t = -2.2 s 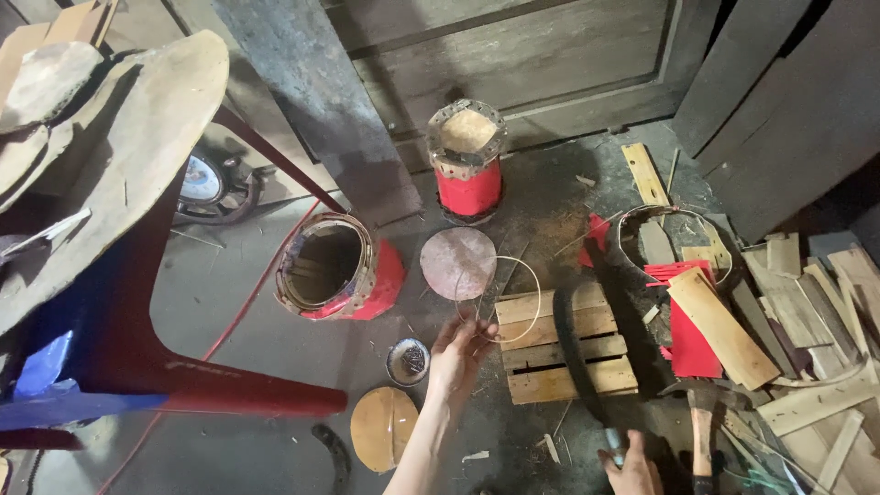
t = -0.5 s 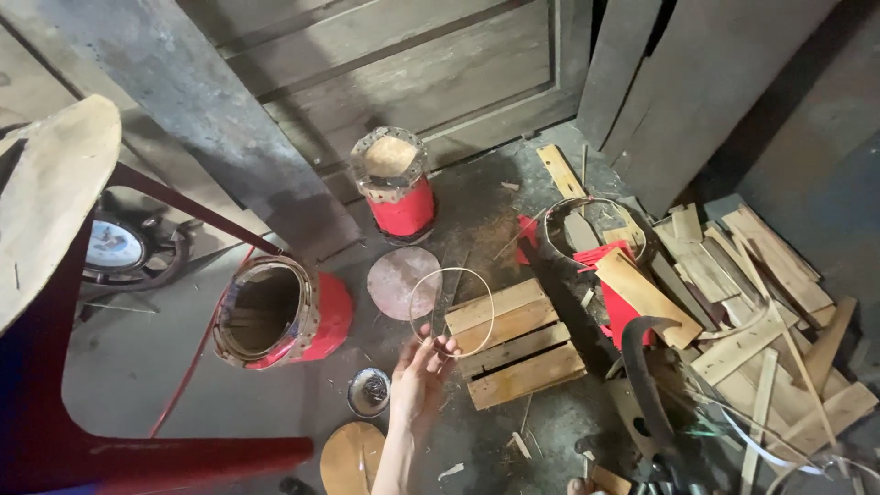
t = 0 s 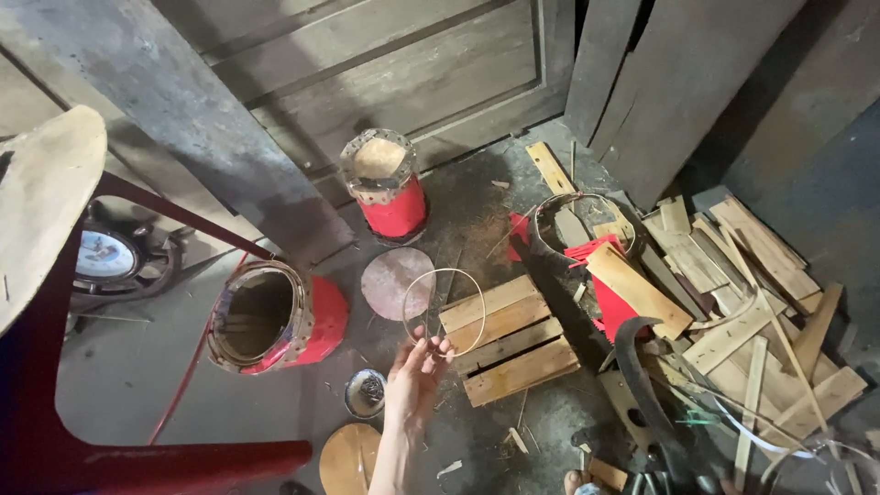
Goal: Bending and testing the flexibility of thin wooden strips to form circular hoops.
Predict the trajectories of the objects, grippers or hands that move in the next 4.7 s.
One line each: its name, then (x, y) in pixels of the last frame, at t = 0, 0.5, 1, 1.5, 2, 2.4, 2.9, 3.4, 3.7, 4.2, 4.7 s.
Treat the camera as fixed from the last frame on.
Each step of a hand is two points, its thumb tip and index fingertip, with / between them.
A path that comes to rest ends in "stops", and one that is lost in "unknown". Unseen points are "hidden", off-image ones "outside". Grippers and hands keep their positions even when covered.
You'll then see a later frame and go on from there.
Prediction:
small bamboo hoop: (444, 312) (448, 314) (486, 347) (477, 344) (482, 345) (481, 345) (481, 342) (482, 342) (482, 341) (483, 343) (487, 350)
wide light wooden slat: (638, 292) (638, 292) (638, 292) (637, 285) (638, 286) (639, 286) (639, 283) (637, 284) (643, 283) (661, 277) (636, 278)
left hand: (423, 343)/(423, 330) (426, 344)/(426, 331) (462, 355)/(445, 346) (449, 371)/(439, 364) (449, 374)/(444, 371) (448, 376)/(443, 370) (442, 375)/(441, 370) (443, 373)/(443, 370) (444, 372)/(445, 368) (449, 368)/(450, 364) (452, 380)/(447, 366)

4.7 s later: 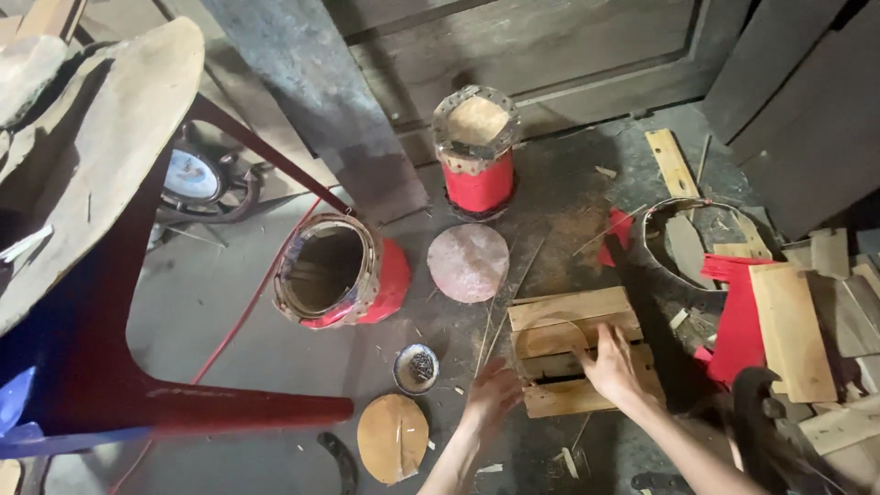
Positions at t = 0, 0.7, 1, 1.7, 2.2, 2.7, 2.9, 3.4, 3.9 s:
small bamboo hoop: (553, 355) (566, 348) (573, 360) (583, 372) hidden hidden hidden hidden (581, 367)
yellowish bamboo strip: (487, 330) (487, 330) (492, 306) (496, 269) (555, 238) (429, 224) (477, 265) (523, 267) (532, 275)
pale bamboo strip: (509, 305) (509, 305) (512, 303) (512, 261) (590, 250) (696, 316) (699, 284) (679, 251) (588, 242)
left hand: (511, 378)/(507, 361) (490, 354)/(479, 345) (487, 355)/(476, 343) (491, 338)/(489, 335) (521, 352)/(520, 349) (496, 310)/(502, 305) (518, 315)/(518, 309) (545, 310)/(545, 307) (548, 311)/(547, 312)
right hand: (573, 347)/(594, 330) (603, 355)/(604, 343) (607, 360)/(607, 348) (604, 338)/(604, 327) (543, 337)/(532, 325) (572, 331)/(565, 317) (580, 315)/(569, 305) (586, 301)/(580, 292) (625, 388)/(626, 373)

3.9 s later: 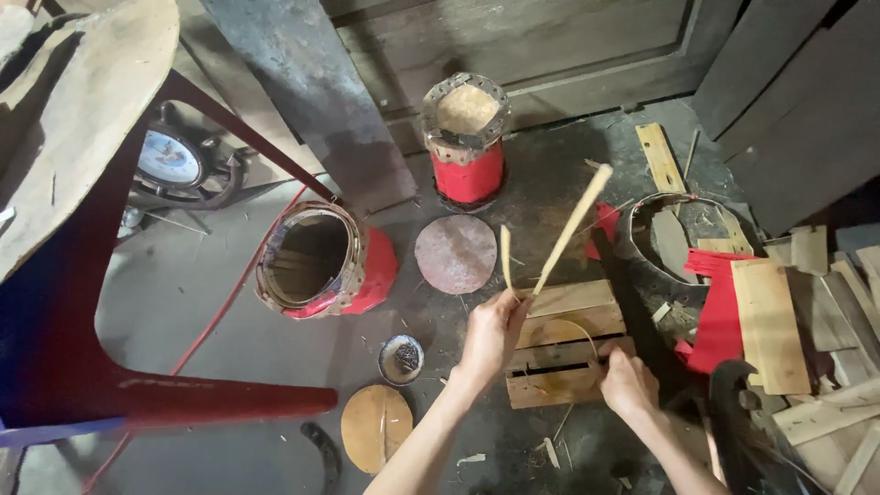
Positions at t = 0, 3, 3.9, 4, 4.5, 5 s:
curved machete knife: (729, 426) hidden hidden hidden (605, 356) (592, 353)
small bamboo hoop: (561, 357) (671, 250) stops
yellowish bamboo strip: (507, 268) (526, 288) (514, 264) (515, 260) (531, 261) (587, 267)
pale bamboo strip: (567, 234) (604, 268) (579, 243) (527, 247) (585, 234) (625, 238)
left hand: (527, 303)/(526, 305) (521, 282)/(526, 267) (513, 274)/(514, 261) (512, 274)/(510, 266) (513, 267)/(509, 257) (555, 254)/(550, 252)

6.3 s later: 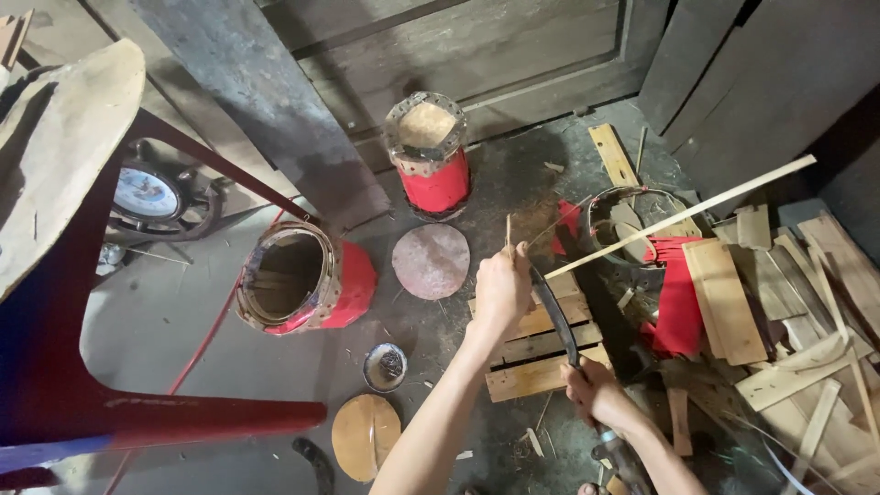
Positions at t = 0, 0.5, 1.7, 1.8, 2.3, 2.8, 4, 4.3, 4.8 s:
curved machete knife: (562, 325) (560, 325) (559, 320) (558, 320) (545, 326) (546, 330) (553, 327) stops
yellowish bamboo strip: (509, 247) (507, 249) (475, 255) (464, 253) (476, 252) (501, 258) (571, 223) (558, 218) (537, 224)
pale bamboo strip: (667, 221) (659, 218) (656, 205) (656, 204) (548, 219) (552, 232) (633, 200) (627, 193) (598, 201)
left hand: (522, 245)/(525, 272) (511, 245)/(523, 276) (492, 246)/(507, 273) (485, 248)/(501, 273) (492, 248)/(507, 278) (527, 282)/(517, 228) (584, 248)/(578, 243) (579, 250)/(575, 244) (565, 255)/(565, 246)
right hand: (561, 368)/(573, 390) (563, 372)/(568, 388) (561, 358)/(569, 371) (557, 358)/(562, 369) (554, 357)/(557, 371) (576, 374)/(563, 358) (557, 358)/(560, 373) (559, 354)/(562, 371) (557, 356)/(568, 370)

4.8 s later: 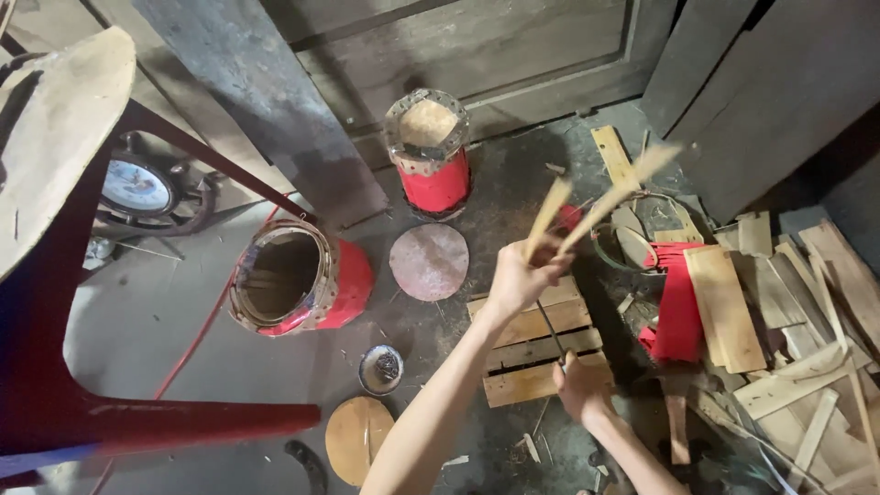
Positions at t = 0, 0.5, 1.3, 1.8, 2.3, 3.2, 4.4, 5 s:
curved machete knife: (553, 333) (561, 316) (614, 372) (629, 387) (646, 404) (622, 390) stops
yellowish bamboo strip: (542, 228) (469, 197) (417, 291) (417, 298) (419, 298) (461, 290) (481, 318) (482, 329)
pale bamboo strip: (605, 206) (491, 163) (444, 263) (441, 273) (444, 270) (487, 278) (506, 276) (496, 313)
left hand: (570, 261)/(570, 252) (532, 230)/(533, 226) (427, 247)/(433, 236) (421, 253)/(426, 246) (426, 254)/(434, 241) (448, 276)/(442, 252) (451, 283)/(456, 270) (447, 285)/(450, 269)
right hand: (557, 361)/(567, 375) (574, 364)/(575, 366) (626, 450)/(640, 427) unknown

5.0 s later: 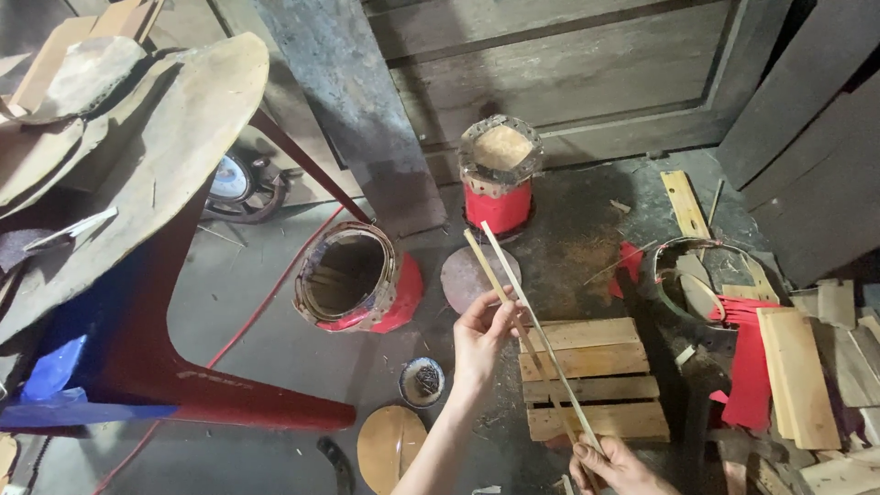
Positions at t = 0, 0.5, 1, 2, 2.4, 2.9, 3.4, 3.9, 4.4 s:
yellowish bamboo strip: (533, 355) (540, 352) (562, 360) (578, 321) (607, 332) (607, 333) (580, 336) (608, 368) (581, 367)
pale bamboo strip: (545, 341) (543, 345) (568, 357) (601, 314) (617, 322) (617, 322) (585, 324) (498, 305) (493, 325)
left hand: (511, 304)/(514, 289) (526, 315)/(526, 314) (537, 317)/(537, 308) (433, 302)/(436, 309) (440, 306)/(443, 307) (448, 305)/(448, 305) (478, 317)/(484, 305) (426, 346)/(435, 337) (510, 364)/(510, 359)
right hand: (575, 447)/(582, 472) (591, 436)/(606, 417) (580, 383)/(565, 388) (619, 358)/(609, 329) (660, 338)/(649, 309) (659, 328)/(647, 318) (633, 332)/(624, 319) (664, 364)/(655, 353) (638, 366)/(632, 361)

